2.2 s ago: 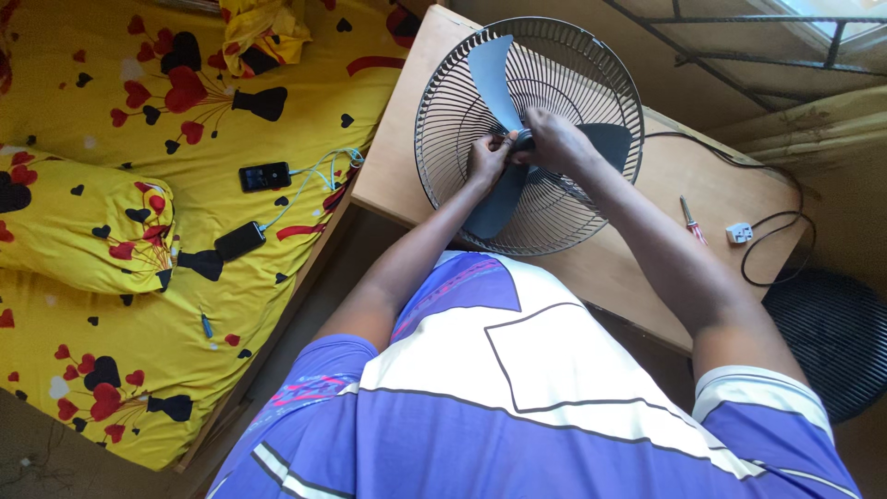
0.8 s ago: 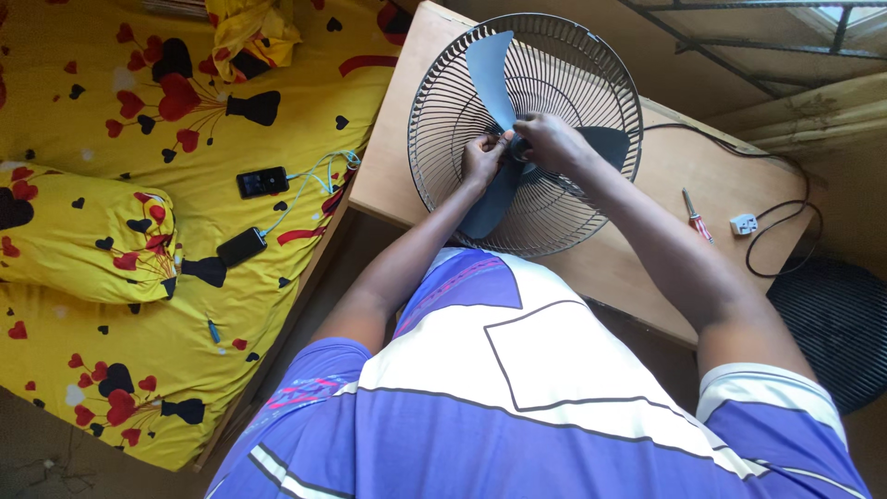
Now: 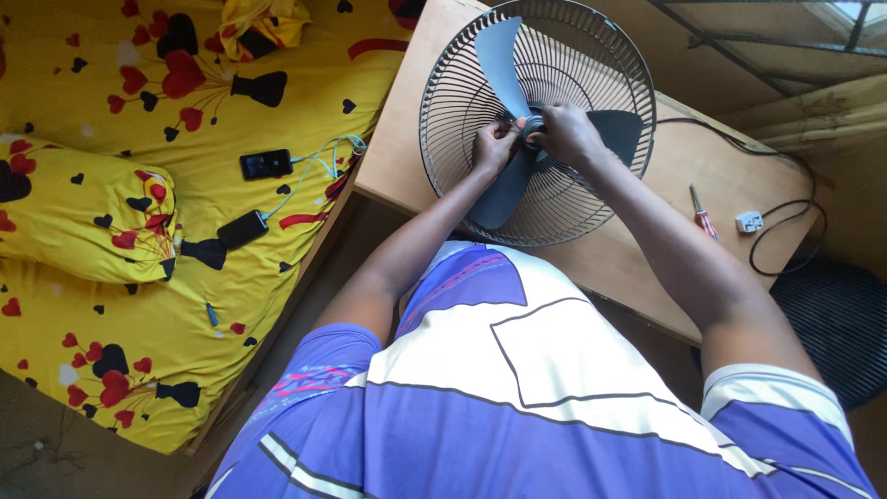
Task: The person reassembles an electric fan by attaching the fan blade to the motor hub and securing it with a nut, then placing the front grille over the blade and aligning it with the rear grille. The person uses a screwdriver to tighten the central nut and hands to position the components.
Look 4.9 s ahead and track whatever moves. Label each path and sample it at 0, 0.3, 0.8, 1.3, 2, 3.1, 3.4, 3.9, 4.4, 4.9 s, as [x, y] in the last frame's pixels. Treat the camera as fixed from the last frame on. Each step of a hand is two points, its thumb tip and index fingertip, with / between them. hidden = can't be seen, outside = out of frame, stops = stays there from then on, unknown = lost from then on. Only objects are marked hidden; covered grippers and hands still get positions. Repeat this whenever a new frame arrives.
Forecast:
three-blade fan propeller: [531, 129] [529, 129] [528, 127] [527, 123] [525, 122] [527, 125] [527, 128] [519, 128] [515, 162] [423, 336]
round blade nut: [534, 126] [534, 126] [536, 122] [538, 118] [536, 115] [526, 120] [524, 120] [501, 115] stops
left hand: [521, 122]/[517, 135] [521, 118]/[515, 131] [521, 116]/[514, 129] [520, 112]/[515, 125] [520, 109]/[515, 125] [516, 110]/[512, 126] [511, 109]/[508, 121] [441, 204]/[445, 204] [398, 297]/[404, 297] [394, 312]/[400, 312]
right hand: [530, 140]/[546, 129] [532, 140]/[540, 119] [535, 128]/[548, 121] [528, 121]/[546, 115] [532, 129]/[532, 119] [531, 128]/[543, 112] [530, 125]/[543, 117] [531, 216]/[539, 207] [494, 127]/[496, 124] [458, 330]/[452, 327]

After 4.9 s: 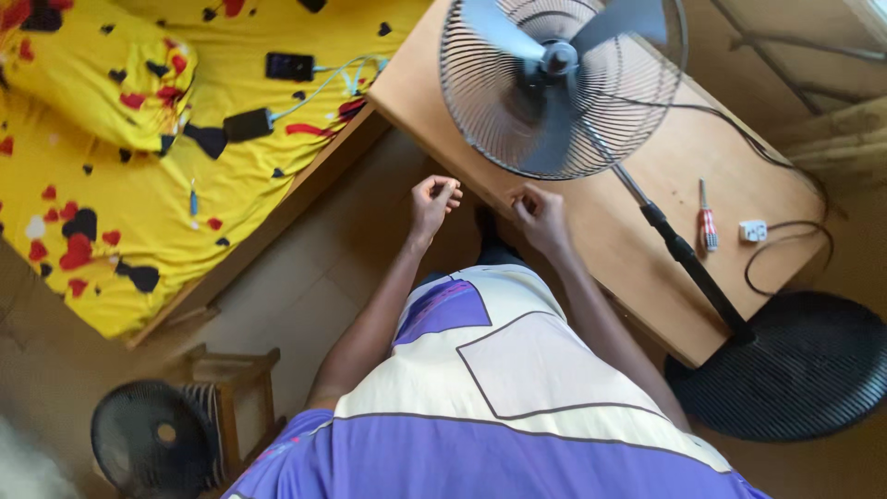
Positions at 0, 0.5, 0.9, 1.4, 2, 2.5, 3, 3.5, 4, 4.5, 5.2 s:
black front fan grille: [155, 438] [155, 438] [155, 438] [155, 438] [155, 438] outside [184, 455] [394, 239] [530, 198] [576, 192] [683, 213]
left hand: [452, 182]/[456, 185] [470, 173]/[474, 175] [415, 233]/[420, 232] [310, 420]/[314, 415] [293, 476]/[292, 479] [286, 490]/[280, 489] [228, 454]/[219, 459] [326, 351]/[297, 306] [413, 255]/[407, 208] [439, 114]/[455, 119] [565, 172]/[596, 188]
right hand: [517, 200]/[511, 199] [507, 224]/[505, 217] [450, 262]/[442, 258] [330, 437]/[320, 442] [287, 482]/[284, 485] [282, 459]/[276, 459] [305, 437]/[296, 435] [468, 247]/[444, 250] [635, 238]/[617, 224] [669, 297]/[654, 271] [669, 309]/[683, 294]

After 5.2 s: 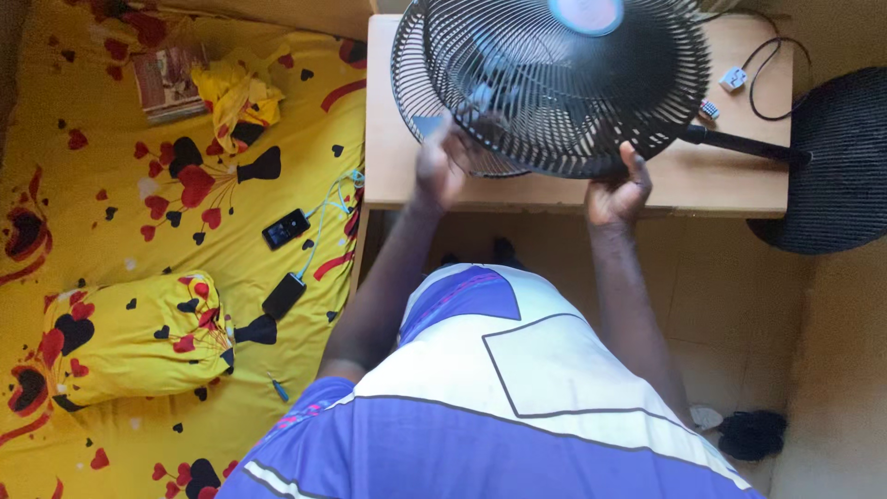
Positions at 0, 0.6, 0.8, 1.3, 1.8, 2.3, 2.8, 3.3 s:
black front fan grille: [565, 62] [569, 64] [575, 67] [576, 67] [595, 65] [592, 75] [584, 79] [597, 75]
left hand: [445, 109]/[480, 101] [516, 169]/[517, 138] [512, 161]/[517, 134] [503, 162]/[503, 120] [490, 149]/[500, 128] [467, 129]/[474, 97] [473, 149]/[479, 115] [442, 126]/[470, 97]
right hand: [629, 149]/[635, 127] [673, 147]/[669, 123] [675, 146]/[670, 119] [664, 139]/[664, 114] [673, 143]/[674, 117] [701, 167]/[699, 135] [722, 170]/[713, 137] [670, 159]/[687, 116]

